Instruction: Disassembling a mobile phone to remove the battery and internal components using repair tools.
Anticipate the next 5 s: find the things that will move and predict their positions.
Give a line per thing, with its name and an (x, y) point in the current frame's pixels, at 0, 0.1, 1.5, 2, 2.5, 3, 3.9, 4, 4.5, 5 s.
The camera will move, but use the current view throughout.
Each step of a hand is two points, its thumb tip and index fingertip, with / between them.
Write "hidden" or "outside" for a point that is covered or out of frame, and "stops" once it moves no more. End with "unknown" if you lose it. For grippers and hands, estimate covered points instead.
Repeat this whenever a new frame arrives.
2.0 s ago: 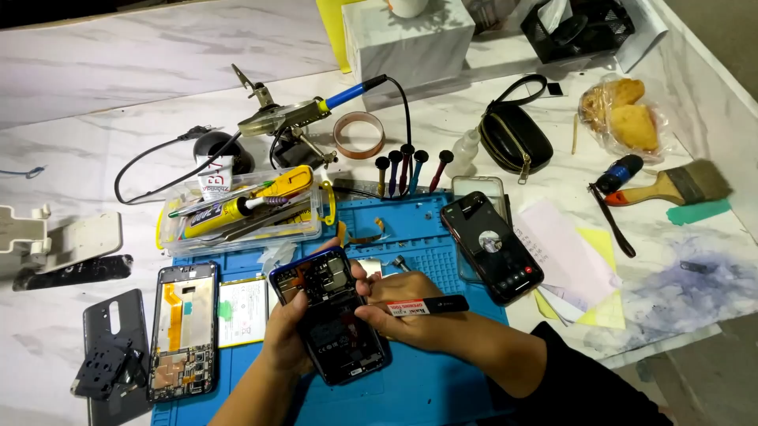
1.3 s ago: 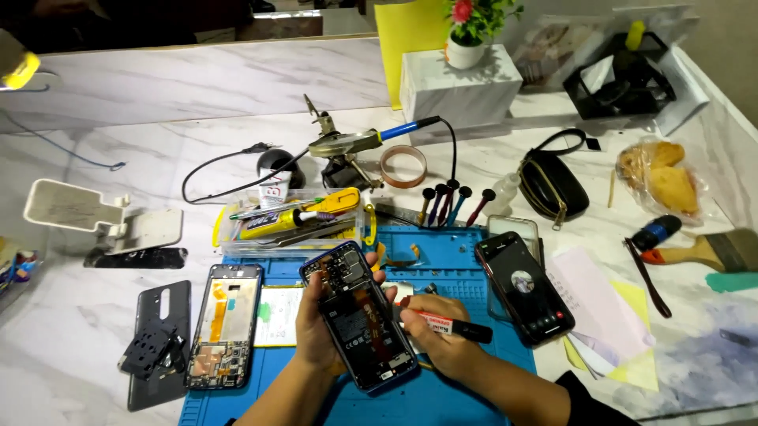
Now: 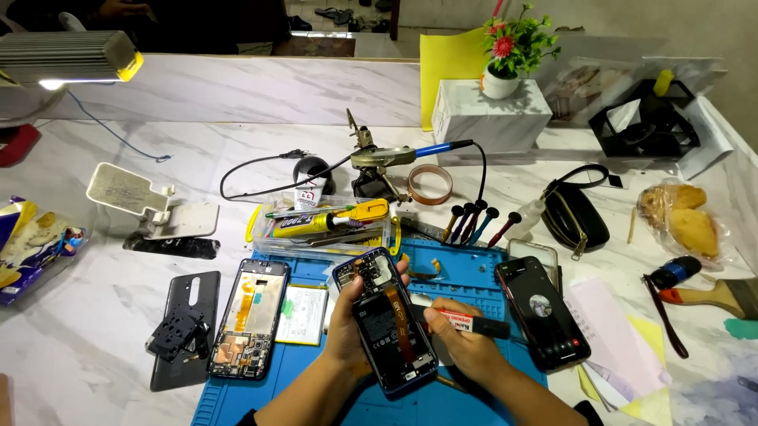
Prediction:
opened blue-edged smartphone: (386, 322) (385, 321) (359, 301) (379, 303) (393, 311) (397, 301) (407, 303) (407, 304) (406, 311) (400, 318)
flat black pry tool with red-white label: (469, 323) (469, 325) (419, 301) (423, 310) (428, 314) hidden hidden hidden hidden hidden
left hand: (359, 278)/(401, 260) (359, 280)/(402, 260) (341, 271)/(376, 246) (371, 291)/(388, 258) (389, 300)/(406, 267) (357, 271)/(402, 270) (358, 268)/(440, 306) (359, 268)/(439, 304) (362, 272)/(439, 317) (362, 279)/(435, 329)
right hand: (429, 311)/(431, 334) (432, 312)/(433, 335) (437, 308)/(436, 309) (433, 318)/(432, 317) (431, 320)/(435, 320) (439, 308)/(448, 323) (430, 309)/(437, 339) (432, 309)/(439, 340) (428, 325)/(431, 359) (431, 327)/(448, 361)

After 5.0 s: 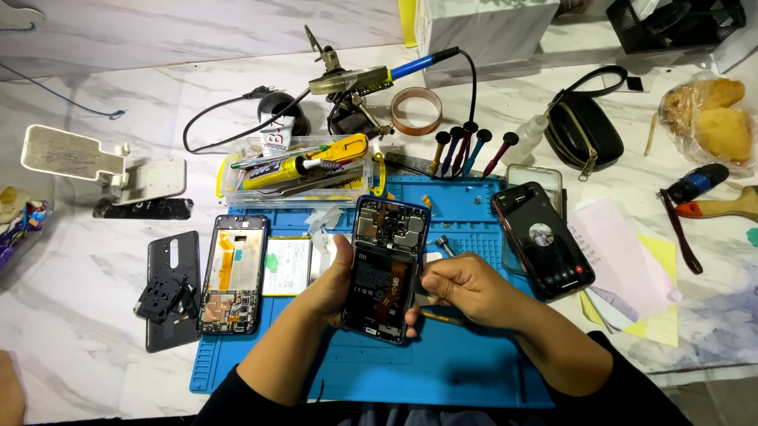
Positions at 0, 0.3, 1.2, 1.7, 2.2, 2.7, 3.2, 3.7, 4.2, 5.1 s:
opened blue-edged smartphone: (385, 270) (384, 263) (379, 249) (362, 237) (374, 248) (386, 257) (366, 248) (369, 250) (365, 248) (352, 232)
flat black pry tool with red-white label: hidden hidden (417, 260) (412, 261) hidden hidden hidden hidden hidden (427, 239)
left hand: (335, 231)/(427, 276) (335, 229)/(418, 273) (333, 211)/(398, 242) (311, 211)/(394, 219) (325, 216)/(409, 243) (351, 230)/(391, 258) (312, 223)/(394, 236) (312, 221)/(391, 234) (312, 221)/(389, 229) (292, 226)/(369, 207)
right hand: (420, 276)/(441, 311) (420, 265)/(443, 293) (418, 251)/(436, 272) (415, 262)/(435, 282) (409, 274)/(432, 291) (411, 284)/(429, 293) (411, 275)/(428, 304) (409, 282)/(433, 313) (405, 272)/(425, 304) (424, 243)/(420, 262)

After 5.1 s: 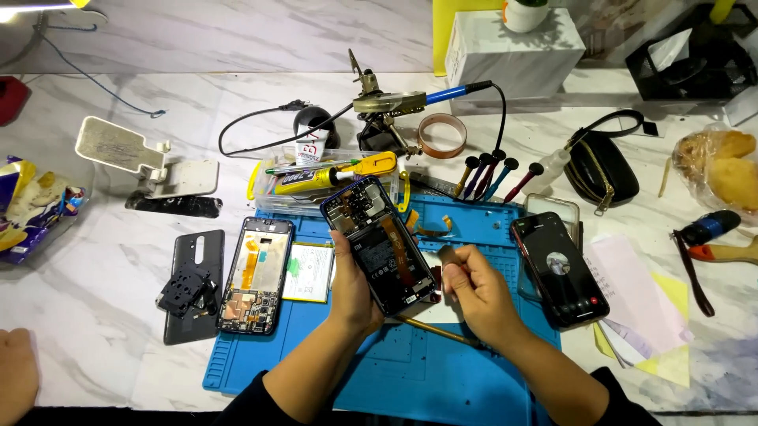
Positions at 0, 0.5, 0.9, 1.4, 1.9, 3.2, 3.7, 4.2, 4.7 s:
opened blue-edged smartphone: (378, 246) (386, 250) (391, 249) (402, 254) (419, 262) (421, 279) (414, 276) stops
left hand: (323, 235)/(395, 225) (342, 231)/(401, 222) (345, 224)/(398, 237) (371, 232)/(405, 264) (396, 262)/(436, 263) (392, 271)/(435, 295) (382, 268)/(438, 281) (374, 276)/(438, 268) (368, 268)/(441, 264)
right hand: (446, 264)/(441, 282) (448, 269)/(437, 251) (443, 266)/(441, 281) (441, 272)/(440, 283) (450, 273)/(448, 275) (442, 285)/(446, 290) stops

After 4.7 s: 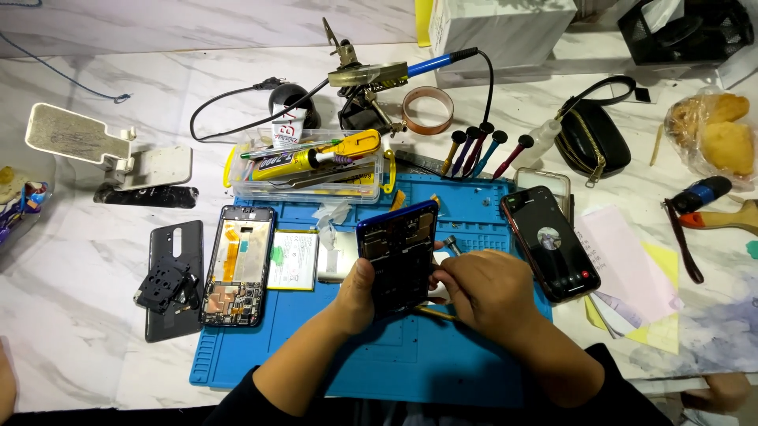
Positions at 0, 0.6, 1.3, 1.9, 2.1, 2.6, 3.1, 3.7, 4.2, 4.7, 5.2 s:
opened blue-edged smartphone: (399, 257) (398, 259) (397, 256) (413, 268) (416, 273) (412, 268) (411, 271) (407, 272) (413, 271) (414, 267) (378, 240)
flat black pry tool with red-white label: hidden (456, 271) (457, 253) (450, 260) (449, 273) hidden hidden hidden hidden hidden (443, 239)
left hand: (353, 254)/(431, 244) (355, 237)/(439, 239) (345, 238)/(435, 232) (367, 269)/(440, 277) (370, 268)/(439, 287) (371, 265)/(438, 283) (383, 295)/(434, 242) (366, 274)/(440, 261) (379, 242)/(449, 277) (368, 248)/(436, 269) (329, 221)/(414, 221)
right hand: (436, 266)/(441, 271) (442, 261)/(446, 262) (453, 248)/(453, 268) (454, 256)/(452, 272) (457, 262)/(465, 280) (443, 263)/(449, 280) (445, 268)/(450, 270) (444, 266)/(445, 274) (448, 263)/(458, 282) (448, 259)/(457, 285) (447, 242)/(443, 248)

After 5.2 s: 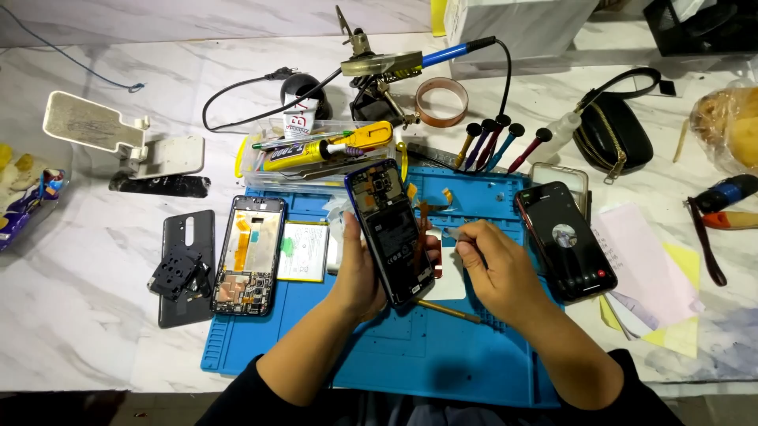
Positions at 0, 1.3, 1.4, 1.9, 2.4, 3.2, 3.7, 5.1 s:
opened blue-edged smartphone: (390, 234) (417, 227) (418, 230) (411, 233) (392, 259) (419, 267) (417, 280) (390, 240)
flat black pry tool with red-white label: (456, 235) (421, 281) (420, 282) hidden hidden hidden hidden (445, 265)
left hand: (341, 214)/(427, 216) (404, 284)/(414, 202) (407, 291)/(416, 207) (443, 301)/(397, 210) (451, 277)/(370, 229) (449, 281)/(389, 230) (458, 281)/(381, 235) (365, 219)/(421, 207)
right hand: (460, 239)/(456, 244) (427, 292)/(428, 292) (427, 293)/(428, 294) (435, 298)/(434, 292) (440, 293)/(446, 298) (451, 294)/(439, 276) (441, 288)/(438, 279) (443, 271)/(449, 266)

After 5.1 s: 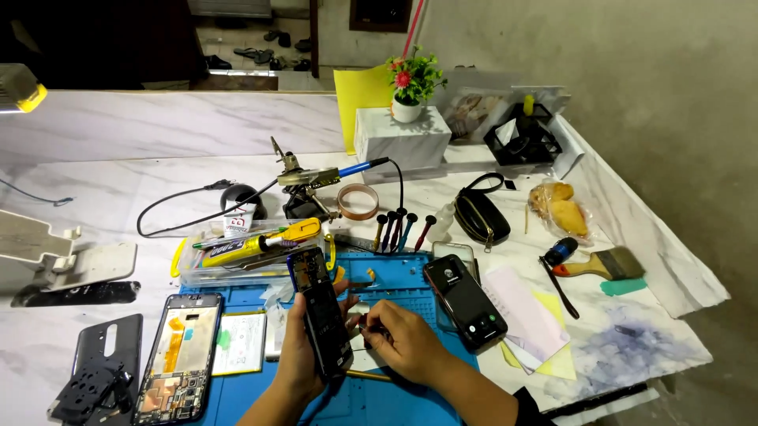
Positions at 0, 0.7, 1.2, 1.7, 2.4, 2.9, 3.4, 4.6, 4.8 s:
opened blue-edged smartphone: (320, 312) (318, 318) (337, 323) (354, 333) (353, 337) (353, 342) (353, 344) (309, 301) (310, 302)
flat black pry tool with red-white label: (368, 328) (380, 330) (391, 308) (378, 311) (372, 338) hidden hidden (382, 313) (373, 322)
left hand: (297, 295)/(345, 282) (290, 296)/(347, 285) (300, 294)/(369, 307) (317, 308)/(382, 324) (326, 326)/(371, 326) (324, 331)/(367, 332) (320, 330)/(364, 335) (271, 286)/(346, 270) (273, 288)/(336, 264)
right hand: (367, 334)/(371, 328) (373, 336)/(368, 327) (385, 314)/(384, 306) (389, 313)/(381, 301) (380, 343)/(375, 337) (367, 366)/(368, 370) (367, 369)/(367, 371) (386, 315)/(385, 306) (371, 327)/(368, 317)

